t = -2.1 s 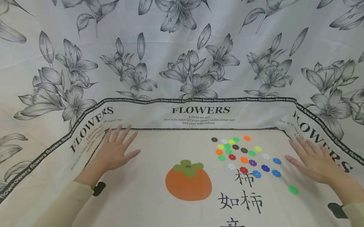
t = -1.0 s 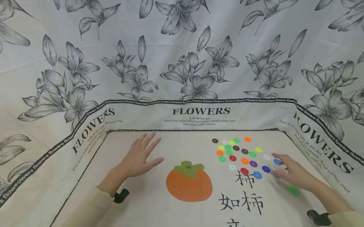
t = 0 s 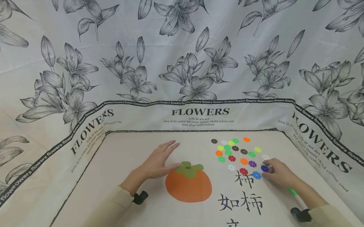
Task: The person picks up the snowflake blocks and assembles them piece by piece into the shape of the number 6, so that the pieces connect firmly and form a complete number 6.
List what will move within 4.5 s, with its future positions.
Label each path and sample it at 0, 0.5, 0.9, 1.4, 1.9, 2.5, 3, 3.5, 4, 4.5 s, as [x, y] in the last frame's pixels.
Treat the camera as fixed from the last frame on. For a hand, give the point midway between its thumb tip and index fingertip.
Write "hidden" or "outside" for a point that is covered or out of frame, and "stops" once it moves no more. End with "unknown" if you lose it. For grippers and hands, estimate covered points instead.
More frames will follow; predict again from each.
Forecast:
blue snowflake block: [257, 175] [257, 175] [257, 175] [256, 175] [256, 175] [256, 174] [256, 175] [245, 167] [223, 161] [213, 161]
white snowflake block: [231, 168] [231, 168] [231, 168] [231, 168] [231, 168] [231, 168] [231, 167] [222, 164] [208, 159] [201, 161]
left hand: [186, 153] [195, 156] [203, 156] [214, 159] [226, 164] [236, 167] [237, 167] [227, 162] [213, 158] [208, 159]
right hand: [267, 167] [264, 169] [262, 171] [261, 173] [261, 173] [261, 173] [260, 174] [250, 169] [229, 164] [219, 164]

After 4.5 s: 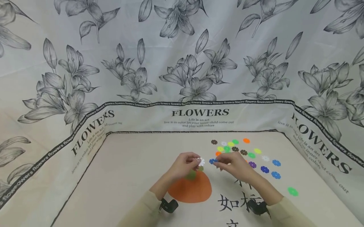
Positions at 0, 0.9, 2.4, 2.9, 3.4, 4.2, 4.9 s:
blue snowflake block: [213, 161] [202, 165] [195, 165] stops
white snowflake block: [201, 162] [196, 165] [191, 168] stops
red snowflake block: [232, 159] [232, 159] [232, 159] [231, 158] [231, 158] [210, 163] [201, 165]
left hand: [208, 160] [204, 163] [196, 164] stops
right hand: [219, 165] [208, 168] [238, 157] [237, 158] [236, 157] [215, 162] [207, 164]

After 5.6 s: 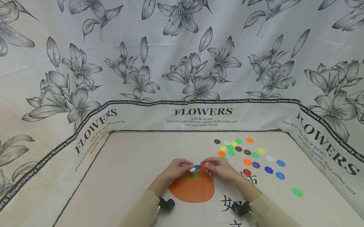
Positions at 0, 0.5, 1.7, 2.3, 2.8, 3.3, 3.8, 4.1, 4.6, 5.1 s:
white snowflake block: [192, 169] [192, 168] [193, 173] [190, 175] [191, 177] stops
red snowflake block: [202, 166] [201, 166] [200, 164] [197, 165] stops
green snowflake block: [225, 159] [225, 159] [225, 159] [225, 159] [225, 159] [225, 159] [225, 159] [223, 160] [223, 161] [217, 163]
right hand: [208, 165] [206, 164] [206, 163] [202, 164] [202, 163] [224, 156] [230, 158] [229, 159] [229, 160] [222, 163]

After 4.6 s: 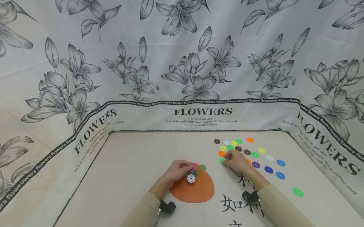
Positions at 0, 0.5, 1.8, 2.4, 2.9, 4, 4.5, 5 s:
green snowflake block: [222, 161] [217, 163] [202, 167] [202, 168] [200, 168] stops
right hand: [229, 160] [222, 163] [208, 169] [207, 169] stops

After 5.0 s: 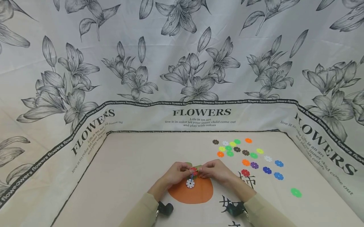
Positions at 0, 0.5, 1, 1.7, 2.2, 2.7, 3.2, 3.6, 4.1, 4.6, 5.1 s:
orange snowflake block: [220, 154] [220, 154] [220, 154] [219, 155] [216, 156] [209, 162] [206, 166] stops
right hand: [204, 170] [211, 162] [224, 155] [226, 155] [222, 155] [216, 162] [213, 164] [212, 164] [210, 166] [209, 168] [209, 170]

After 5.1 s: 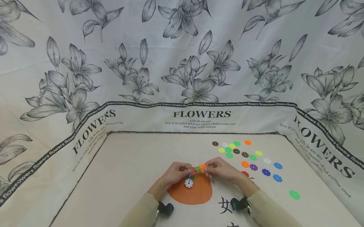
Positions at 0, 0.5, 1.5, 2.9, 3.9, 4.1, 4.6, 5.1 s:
blue snowflake block: [190, 176] [191, 177] [194, 180] [194, 187] stops
white snowflake block: [189, 183] [190, 184] [195, 186] [197, 193] stops
red snowflake block: [192, 172] [192, 173] [193, 174] [191, 182] stops
green snowflake block: [197, 170] [198, 170] [196, 169] [191, 175] stops
orange snowflake block: [203, 168] [204, 168] [199, 164] [194, 169] stops
yellow snowflake block: [222, 150] [222, 150] [222, 150] [222, 150] [222, 150] [221, 150] [219, 154] [213, 158]
right hand: [208, 171] [209, 171] [205, 166] [213, 162] [228, 150] [227, 150] [226, 153] [220, 158]

